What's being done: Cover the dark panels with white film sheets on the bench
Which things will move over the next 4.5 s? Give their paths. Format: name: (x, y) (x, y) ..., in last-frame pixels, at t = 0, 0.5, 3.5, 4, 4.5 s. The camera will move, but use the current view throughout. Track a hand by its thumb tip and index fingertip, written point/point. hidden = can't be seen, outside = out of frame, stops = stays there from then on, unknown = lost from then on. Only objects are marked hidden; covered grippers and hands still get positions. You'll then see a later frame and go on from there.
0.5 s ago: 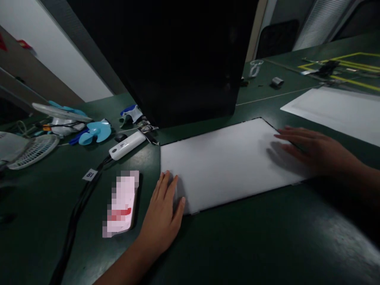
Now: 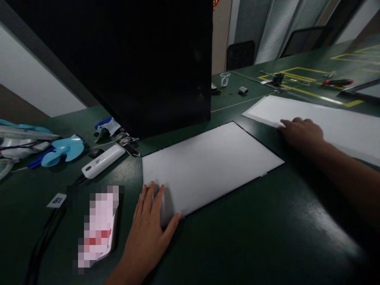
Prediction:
translucent white film sheet: (321, 125) (277, 131) hidden hidden hidden
glossy white film sheet: hidden hidden (240, 151) (225, 156) (215, 159)
right hand: (278, 128)/(282, 124) (259, 148)/(257, 140) (263, 169)/(251, 157) unknown

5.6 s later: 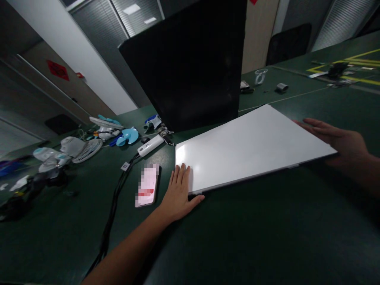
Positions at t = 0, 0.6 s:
dark glossy display panel: (246, 154) (231, 157)
glossy white film sheet: (246, 149) (231, 153)
left hand: (202, 195)/(190, 168) (198, 191)/(207, 182)
right hand: (313, 129)/(301, 120) (297, 145)/(286, 130)

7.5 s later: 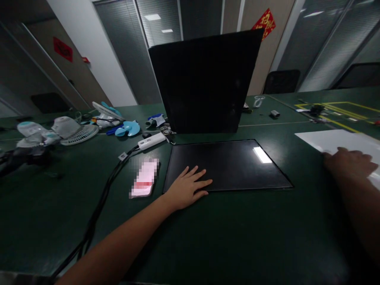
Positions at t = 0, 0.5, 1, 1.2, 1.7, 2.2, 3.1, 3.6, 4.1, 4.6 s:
translucent white film sheet: hidden hidden hidden hidden hidden hidden (362, 160) (362, 160) (303, 162) (247, 164)
translucent white film sheet: hidden hidden hidden (346, 154) (346, 154) (359, 151) (234, 163) (222, 165) (222, 165) hidden
glossy white film sheet: (350, 154) (341, 149) (269, 140) (245, 173) (222, 166) (222, 166) hidden hidden hidden hidden
left hand: (207, 194)/(212, 181) (207, 194)/(210, 181) (208, 198)/(209, 189) (211, 208)/(212, 201) (205, 196)/(200, 175) (206, 193)/(201, 173) (209, 200)/(213, 187) (204, 193)/(201, 175) (204, 193)/(200, 176) (205, 193)/(196, 183)
right hand: (325, 151)/(343, 153) (325, 151)/(341, 157) (277, 162)/(277, 155) (227, 192)/(224, 178) (303, 146)/(318, 140) (342, 156)/(351, 159) (245, 186)/(234, 175) (326, 154)/(351, 158) unknown

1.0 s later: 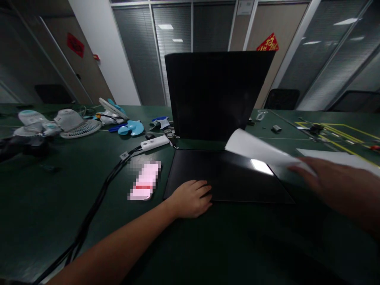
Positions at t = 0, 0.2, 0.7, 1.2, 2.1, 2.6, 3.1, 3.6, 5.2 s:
translucent white film sheet: hidden hidden hidden hidden (364, 182) (364, 182) (308, 179) (253, 175) (236, 174)
translucent white film sheet: hidden (350, 175) (350, 175) (360, 174) (239, 173) (226, 174) (226, 174) hidden hidden
glossy white film sheet: (276, 154) (251, 185) (226, 176) (226, 176) hidden hidden hidden hidden hidden
left hand: (210, 207)/(211, 198) (214, 219)/(215, 211) (207, 205)/(203, 182) (208, 202)/(203, 180) (212, 209)/(216, 195) (207, 202)/(204, 183) (207, 201)/(202, 183) (207, 202)/(198, 190) (200, 190)/(192, 172)
right hand: (283, 177)/(282, 169) (230, 203)/(227, 188) (306, 163)/(320, 158) (342, 177)/(350, 180) (248, 198)/(237, 186) (326, 173)/(351, 179) unknown

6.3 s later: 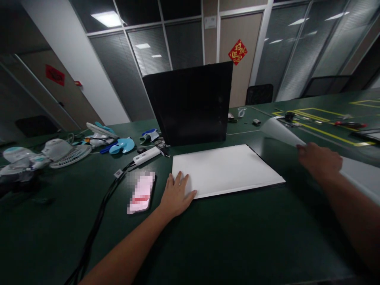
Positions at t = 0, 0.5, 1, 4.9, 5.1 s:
translucent white film sheet: (330, 158) (242, 168) (234, 168) hidden hidden
left hand: (195, 191)/(187, 176) (194, 189)/(186, 174) (189, 189)/(186, 174) (200, 213)/(210, 196) (202, 206)/(209, 194)
right hand: (296, 147)/(305, 152) (242, 185)/(234, 174) (271, 157)/(279, 155) unknown

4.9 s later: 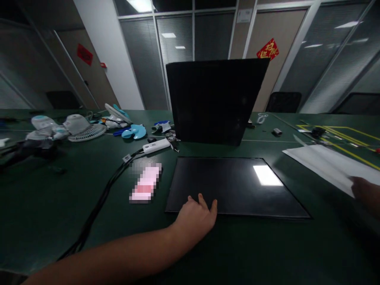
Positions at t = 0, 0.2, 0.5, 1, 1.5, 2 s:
translucent white film sheet: hidden hidden (252, 177) (231, 179) (228, 179) (228, 182)
left hand: (202, 218)/(215, 203) (206, 212)/(216, 201) (212, 219)/(224, 218) (204, 208)/(206, 204) (201, 203)/(199, 202) (201, 204)/(199, 203)

